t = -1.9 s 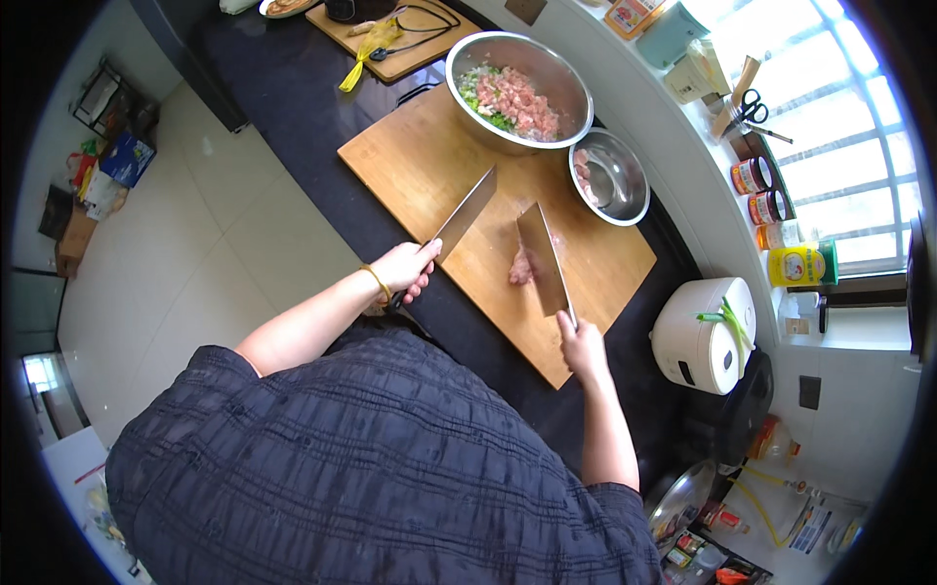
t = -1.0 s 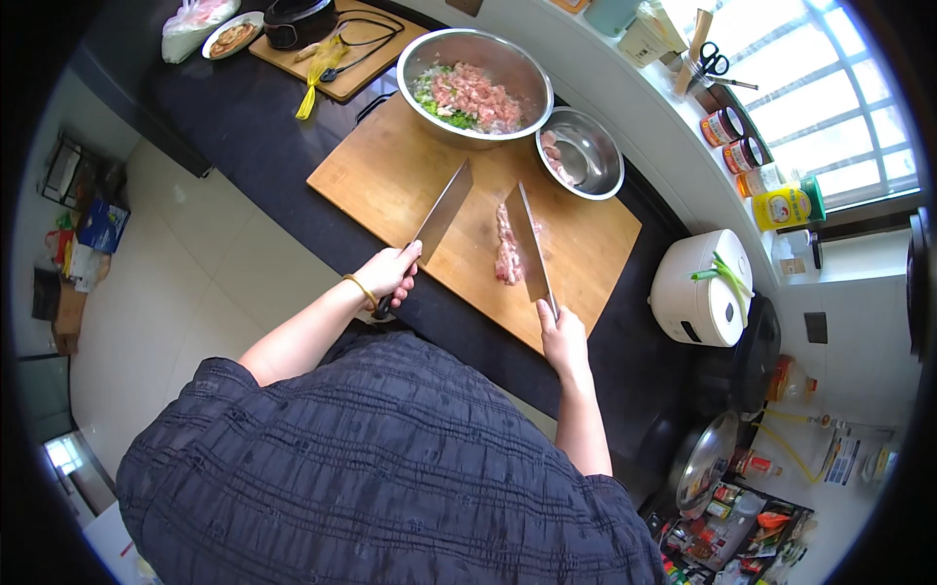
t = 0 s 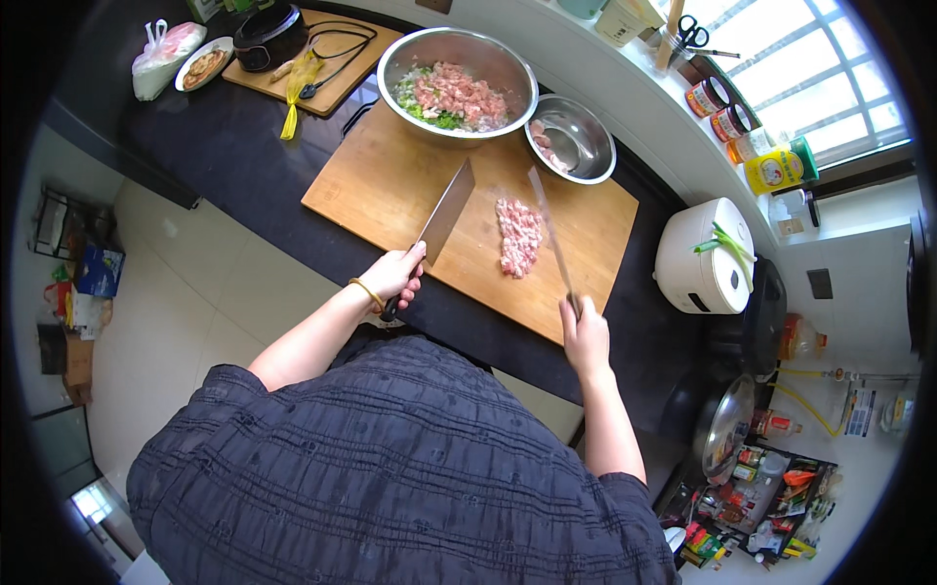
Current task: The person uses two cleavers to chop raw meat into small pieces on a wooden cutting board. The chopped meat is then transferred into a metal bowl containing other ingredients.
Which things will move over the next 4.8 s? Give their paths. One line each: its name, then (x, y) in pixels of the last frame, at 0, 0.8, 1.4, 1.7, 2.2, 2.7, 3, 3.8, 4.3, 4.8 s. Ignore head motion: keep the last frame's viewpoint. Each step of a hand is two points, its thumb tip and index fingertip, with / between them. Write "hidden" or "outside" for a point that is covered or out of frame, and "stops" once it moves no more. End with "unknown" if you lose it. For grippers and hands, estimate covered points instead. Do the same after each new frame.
cleaver with black handle: (445, 216) (440, 214) (456, 216) (463, 214) (466, 210) (455, 204) stops
cleaver with brown wooden handle: (552, 234) (546, 244) (579, 231) (557, 240) (532, 236) (516, 225) (501, 222) (558, 258) (572, 248) (555, 247)
small pile of chopped raw meat: (518, 238) (509, 221) (521, 229) stops
left hand: (424, 243)/(416, 273) (420, 242)/(415, 270) (433, 239)/(423, 268) (439, 236)/(425, 263) (440, 232)/(424, 257) (428, 227)/(413, 253) stops
right hand: (562, 304)/(571, 305) (578, 285)/(573, 310) (573, 296)/(566, 311) (549, 292)/(543, 308) (522, 286)/(521, 307) (508, 272)/(510, 292) (495, 274)/(498, 296) (536, 303)/(531, 322) (538, 303)/(533, 320) (539, 296)/(535, 315)

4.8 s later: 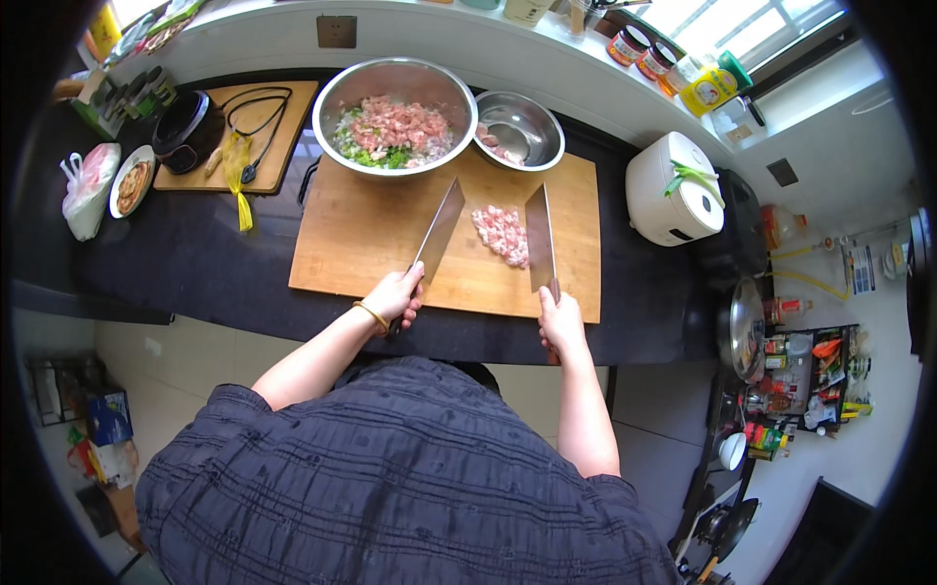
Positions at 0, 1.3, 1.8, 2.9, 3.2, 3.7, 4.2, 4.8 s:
cleaver with black handle: (439, 234) (437, 231) (447, 235) (420, 271) (421, 266) (424, 242) (405, 242) (409, 249)
cleaver with brown wooden handle: (540, 238) (505, 235) (572, 256) (532, 221) (554, 204) (520, 253) (488, 258) (512, 222)
small pile of chopped raw meat: (502, 235) (502, 235) (502, 235) (502, 235) (502, 235) (501, 236) (467, 256) (466, 258)
left hand: (423, 262)/(418, 291) (421, 262)/(418, 291) (429, 265)/(428, 295) (412, 313)/(425, 340) (412, 305)/(424, 333) (406, 276)/(409, 306) (385, 276)/(387, 305) (391, 280)/(393, 311)
right hand: (542, 288)/(545, 305) (516, 288)/(526, 299) (588, 300)/(580, 316) (575, 267)/(585, 266) (584, 266)/(587, 269) (538, 302)/(538, 313) (522, 326)/(532, 319) (540, 278)/(551, 283)

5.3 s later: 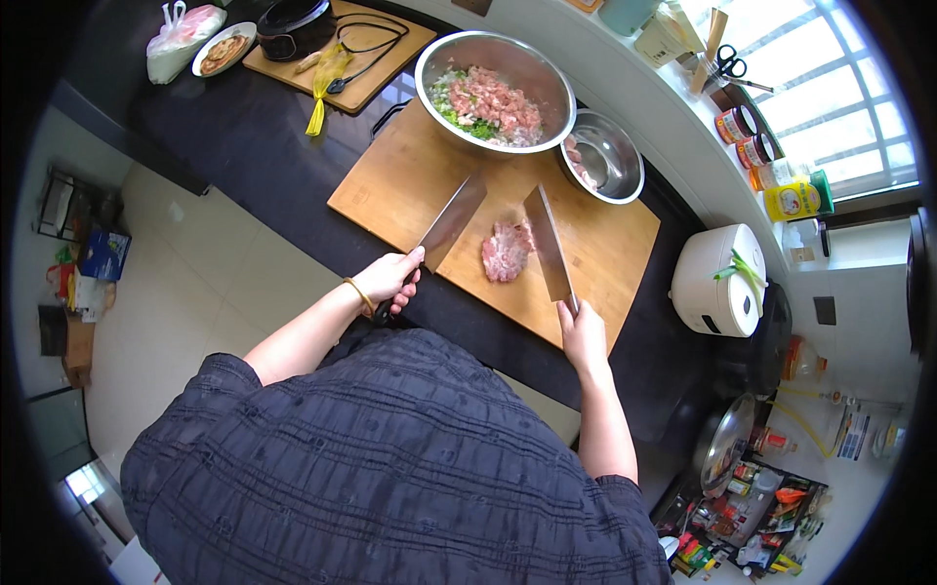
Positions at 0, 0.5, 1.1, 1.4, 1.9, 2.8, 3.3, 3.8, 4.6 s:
cleaver with black handle: (449, 225) (445, 225) (441, 225) (438, 223) (438, 221) (432, 218) stops
cleaver with brown wooden handle: (548, 244) (532, 257) (527, 246) (527, 239) (522, 255) (516, 254) (513, 239) (509, 248) (512, 254)
right hand: (559, 304)/(568, 313) (547, 314)/(556, 319) (541, 304)/(553, 312) (538, 304)/(549, 312) (530, 316)/(540, 322) (543, 310)/(535, 336) (531, 312)/(530, 334) stops

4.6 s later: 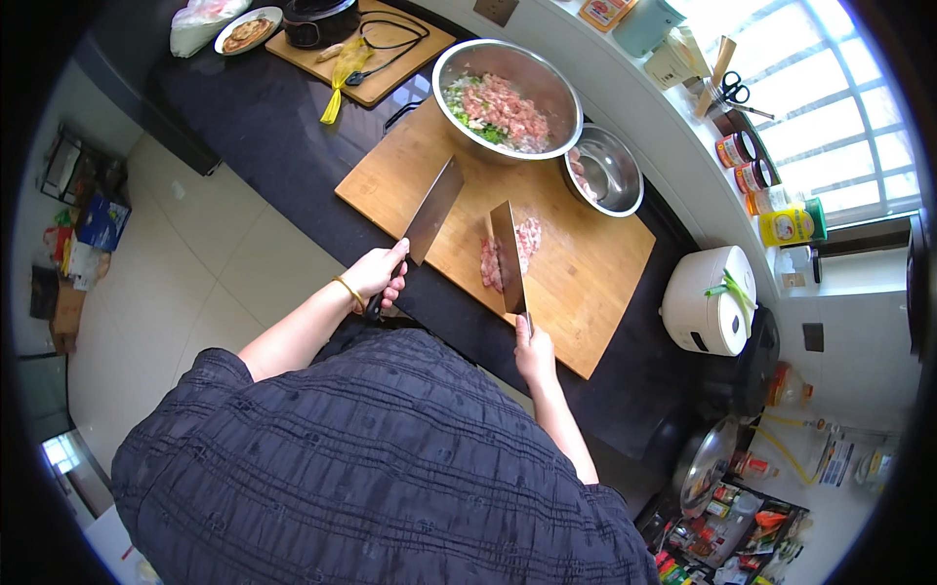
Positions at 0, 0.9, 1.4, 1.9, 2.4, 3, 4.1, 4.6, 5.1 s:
cleaver with black handle: (432, 214) (435, 216) (442, 217) (439, 218) (437, 215) (465, 220) (482, 215) (474, 211) (473, 210)
cleaver with brown wooden handle: (508, 257) (534, 253) (547, 250) (538, 301) (497, 271) (564, 255) (535, 257) (569, 242) (549, 245)
small pile of chopped raw meat: (499, 259) (499, 259) (499, 259) (499, 259) (511, 246) (520, 245) stops
left hand: (408, 240)/(400, 271) (410, 242)/(401, 271) (417, 241)/(407, 271) (410, 243)/(403, 274) (411, 241)/(403, 272) (434, 240)/(423, 270) (447, 227)/(426, 250) (440, 225)/(419, 247) unknown
right hand: (518, 316)/(519, 334) (551, 306)/(548, 335) (562, 298)/(553, 328) (548, 361)/(550, 372) (522, 328)/(539, 341) (574, 313)/(557, 333) (515, 306)/(509, 325) (535, 296)/(525, 316) (532, 294)/(518, 317)

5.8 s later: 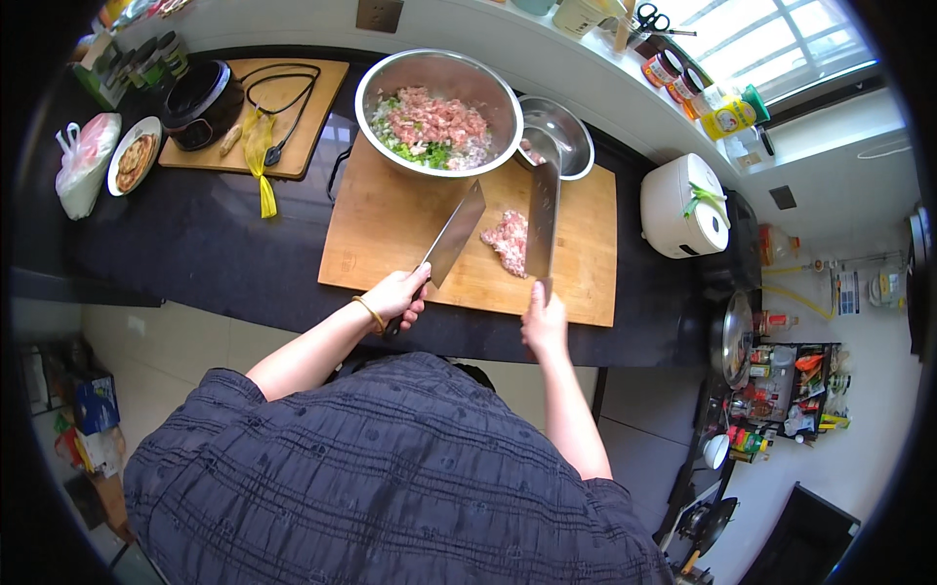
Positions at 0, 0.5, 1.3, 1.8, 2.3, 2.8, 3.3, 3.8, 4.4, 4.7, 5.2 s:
cleaver with black handle: (454, 237) (446, 239) (435, 247) (438, 257) (442, 261) (445, 260) (435, 259) (442, 255) stops
cleaver with brown wooden handle: (542, 222) (524, 232) (503, 251) (511, 230) (529, 226) (539, 228) (509, 300) (543, 239) (537, 240) (531, 241) (545, 216)
small pile of chopped raw meat: (508, 241) (508, 241) (508, 241) (508, 241) (508, 241) (508, 241) (508, 241) (514, 233) (526, 247) stops
left hand: (429, 264)/(421, 294) (422, 268)/(415, 298) (419, 276)/(420, 307) (424, 288)/(428, 317) (433, 295)/(439, 324) (435, 297)/(441, 325) (424, 294)/(429, 322) (429, 290)/(433, 319) stops
right hand: (535, 284)/(533, 305) (536, 282)/(533, 309) (527, 301)/(530, 309) (546, 286)/(552, 298) (560, 264)/(570, 283) (564, 273)/(568, 292) (553, 336)/(572, 329) (576, 275)/(568, 301) (560, 293)/(565, 292) (560, 294)/(570, 293) (571, 280)/(576, 280)

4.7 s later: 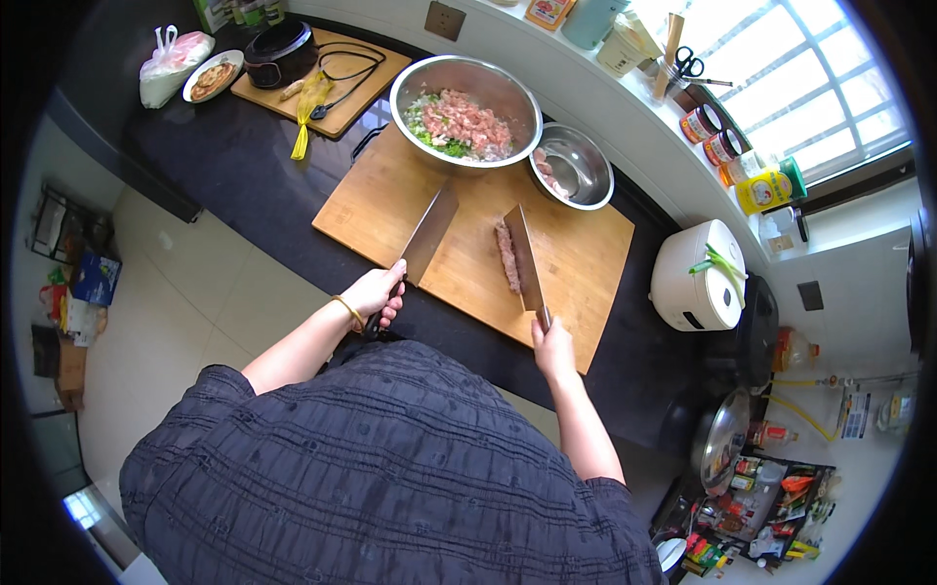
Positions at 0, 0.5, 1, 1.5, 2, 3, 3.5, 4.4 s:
cleaver with black handle: (427, 235) (428, 234) (426, 236) (427, 235) (427, 233) (432, 234) (435, 235) (470, 235)
cleaver with brown wooden handle: (523, 259) (543, 237) (539, 244) (517, 253) (521, 251) (539, 248) (535, 253) (533, 268)
right hand: (536, 320)/(548, 324) (550, 308)/(559, 313) (553, 307)/(560, 313) (536, 313)/(549, 321) (537, 315)/(547, 321) (553, 307)/(560, 318) (548, 316)/(560, 318) (513, 315)/(507, 333)

